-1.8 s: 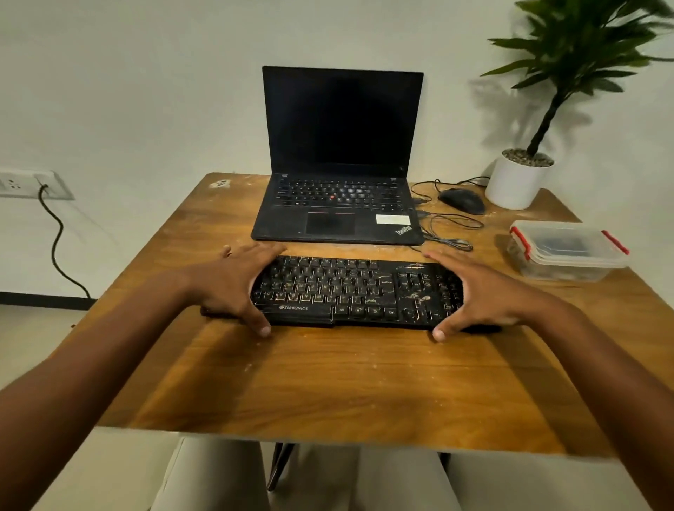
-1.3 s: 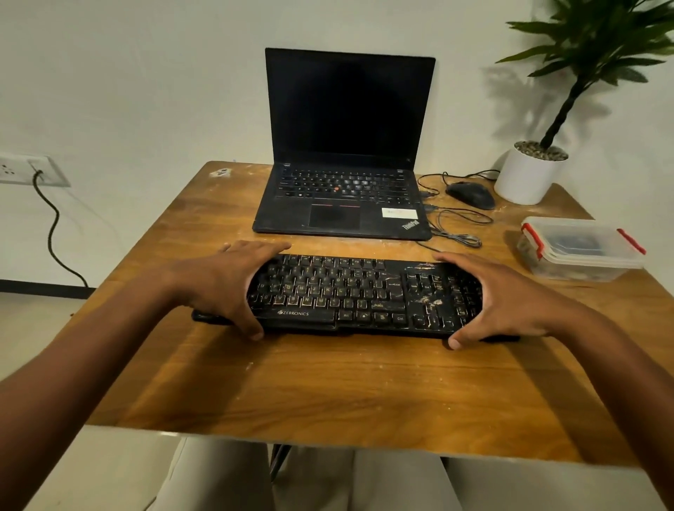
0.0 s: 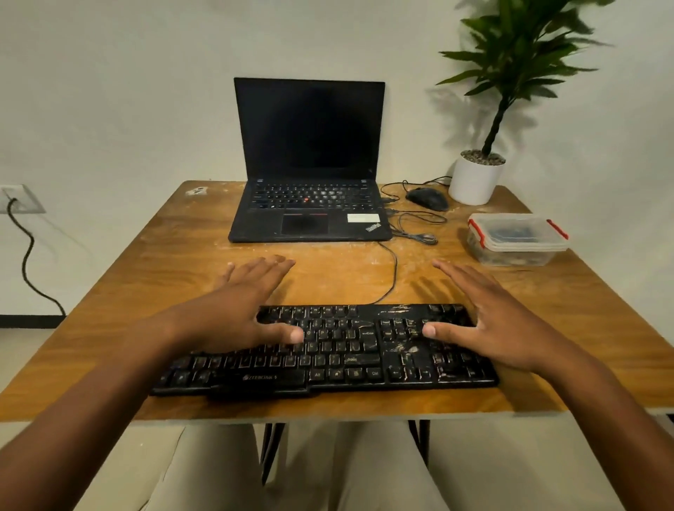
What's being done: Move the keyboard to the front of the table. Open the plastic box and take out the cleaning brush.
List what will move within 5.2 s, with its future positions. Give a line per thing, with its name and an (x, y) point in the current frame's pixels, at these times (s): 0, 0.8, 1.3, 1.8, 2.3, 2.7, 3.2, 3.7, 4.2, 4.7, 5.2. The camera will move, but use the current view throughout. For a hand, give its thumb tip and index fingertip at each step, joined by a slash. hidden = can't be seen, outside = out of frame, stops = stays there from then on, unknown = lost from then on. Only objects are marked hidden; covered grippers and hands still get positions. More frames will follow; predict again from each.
clear plastic box with red latches: (515, 244) (515, 244) (515, 244) (518, 245) (533, 252) (535, 265) (538, 265) (537, 264) (536, 264) (541, 259) (541, 259)
clear plastic lid: (518, 231) (518, 231) (518, 231) (517, 234) (531, 241) (532, 254) (531, 253) (529, 254) (528, 256) (533, 255) (535, 250)
left hand: (301, 335)/(296, 256) (491, 251)/(471, 210) (500, 213)/(475, 198) (481, 222)/(468, 224) (491, 227)/(482, 233) (495, 238)/(487, 247) (498, 235)/(491, 245) (493, 237)/(490, 245) (497, 236)/(475, 248) (539, 262)/(500, 229) (528, 272)/(500, 225)
right hand: (429, 330)/(433, 254) (519, 246)/(538, 209) (544, 219)/(554, 207) (546, 222)/(544, 220) (564, 228)/(561, 223) (566, 243)/(563, 238) (570, 244)/(561, 243) (575, 246)/(564, 246) (566, 260)/(569, 262) (575, 245)/(576, 248) (573, 240)/(574, 242)

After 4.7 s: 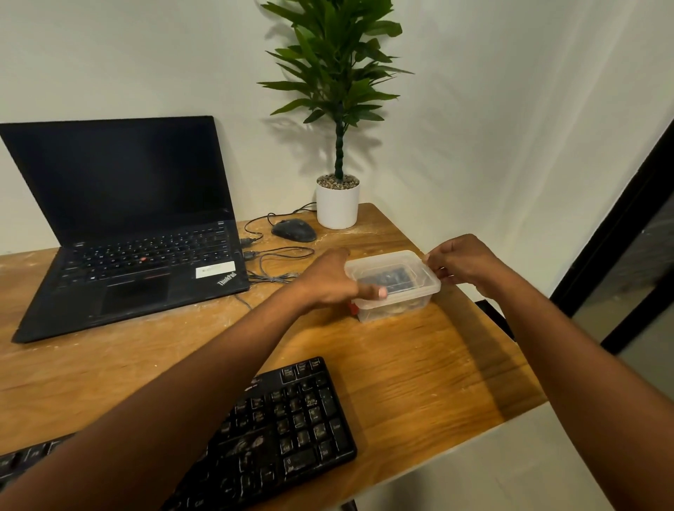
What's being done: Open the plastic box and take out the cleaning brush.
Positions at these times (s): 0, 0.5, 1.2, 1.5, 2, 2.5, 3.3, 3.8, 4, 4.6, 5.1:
clear plastic lid: (392, 277) (393, 271) (435, 286) (451, 320) (453, 348) (447, 354) stops
black cleaning brush: hidden hidden hidden (384, 283) (384, 283) (384, 283) (384, 283) (379, 283) (377, 271) (313, 265) (238, 289)
left hand: (387, 292)/(355, 258) (380, 303)/(352, 255) (435, 331)/(391, 254) (458, 372)/(412, 289) (459, 408)/(415, 316) (434, 380)/(395, 295) (361, 296)/(339, 250) (351, 293)/(331, 255) (348, 285)/(326, 250) (296, 239)/(295, 244) (225, 262)/(232, 256)
right hand: (424, 260)/(426, 262) (422, 256)/(424, 257) (468, 269)/(467, 271) (485, 303)/(483, 302) (491, 334)/(484, 327) (460, 303)/(467, 290) (386, 292)/(373, 259) (392, 294)/(376, 265) (386, 289)/(380, 252) (297, 277)/(324, 252) (220, 301)/(259, 268)

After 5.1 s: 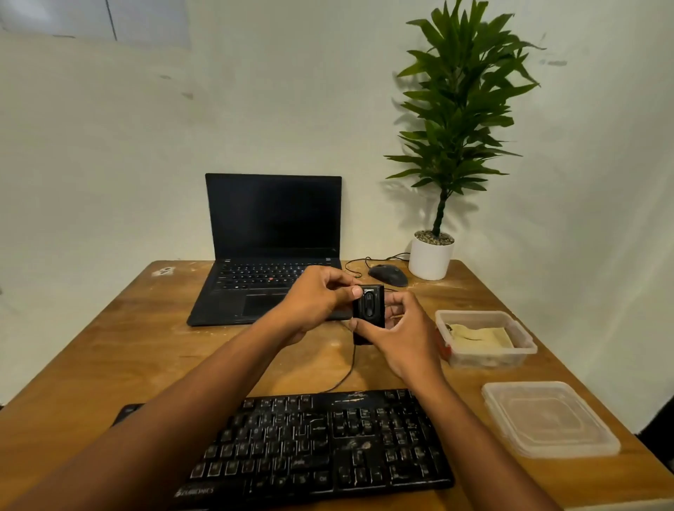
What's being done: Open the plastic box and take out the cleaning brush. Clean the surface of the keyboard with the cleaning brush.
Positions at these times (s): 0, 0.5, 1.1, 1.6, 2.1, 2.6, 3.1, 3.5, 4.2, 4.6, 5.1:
black cleaning brush: (369, 313) (319, 312) (306, 313) (308, 312) (307, 315) (305, 316) (270, 323) (218, 348) (132, 367) (114, 377) (108, 381)
left hand: (358, 290)/(362, 287) (310, 285)/(316, 283) (295, 287)/(300, 290) (298, 290)/(300, 299) (294, 306)/(297, 308) (288, 336)/(296, 291) (267, 365)/(251, 323) (153, 433)/(153, 362) outside/(119, 393) outside/(121, 393) outside/(124, 399)
right hand: (351, 320)/(381, 300) (322, 310)/(322, 298) (310, 301)/(304, 297) (310, 294)/(304, 299) (304, 302)/(307, 303) (294, 317)/(311, 300) (262, 335)/(273, 312) (211, 356)/(231, 320) (135, 381)/(137, 330) (122, 394)/(101, 341) (118, 402)/(95, 349)

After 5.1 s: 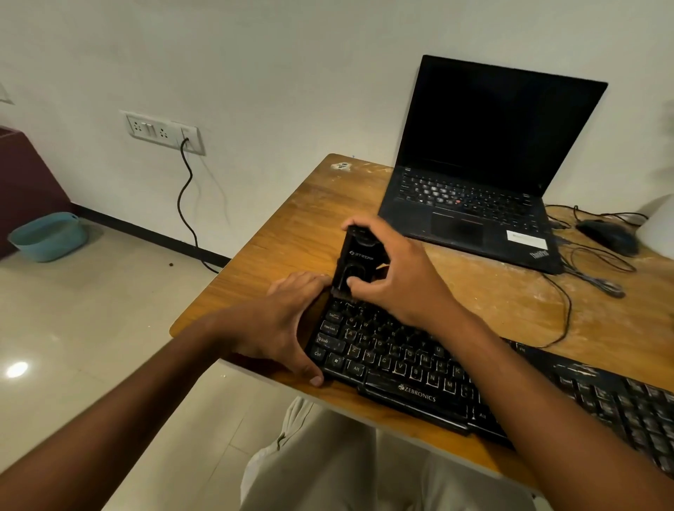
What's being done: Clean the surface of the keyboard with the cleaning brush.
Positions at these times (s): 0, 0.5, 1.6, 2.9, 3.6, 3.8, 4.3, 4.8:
black cleaning brush: (358, 262) (362, 267) (386, 275) (383, 259) (391, 274) (385, 258) (373, 256) (383, 263)
right hand: (351, 283)/(345, 227) (354, 286)/(348, 234) (377, 296)/(366, 244) (372, 281)/(366, 226) (384, 296)/(366, 243) (376, 282)/(361, 227) (364, 279)/(352, 222) (373, 283)/(364, 230)

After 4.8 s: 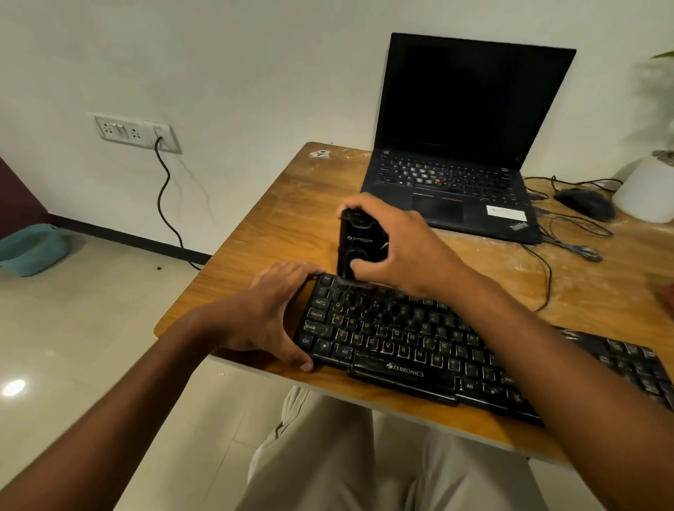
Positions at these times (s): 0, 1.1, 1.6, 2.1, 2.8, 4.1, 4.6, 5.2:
black cleaning brush: (361, 245) (344, 252) (355, 245) (349, 250) (374, 269) (345, 269) (356, 268) (374, 279)
right hand: (353, 266)/(339, 213) (339, 277)/(325, 220) (347, 272)/(339, 214) (342, 275)/(334, 216) (368, 297)/(349, 239) (340, 294)/(322, 238) (349, 293)/(337, 238) (369, 307)/(347, 247)

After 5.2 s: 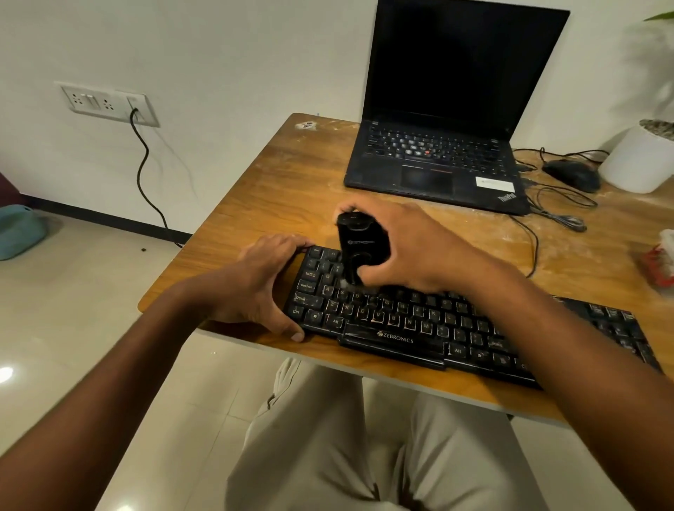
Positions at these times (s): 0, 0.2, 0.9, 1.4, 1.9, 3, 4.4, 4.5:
black cleaning brush: (363, 249) (376, 230) (366, 246) (314, 252) (340, 255) (400, 258) (335, 269) (344, 260)
right hand: (359, 276)/(335, 217) (370, 259)/(347, 199) (359, 271)/(344, 213) (306, 275)/(292, 217) (333, 282)/(314, 224) (394, 286)/(370, 226) (327, 293)/(306, 236) (338, 286)/(315, 230)

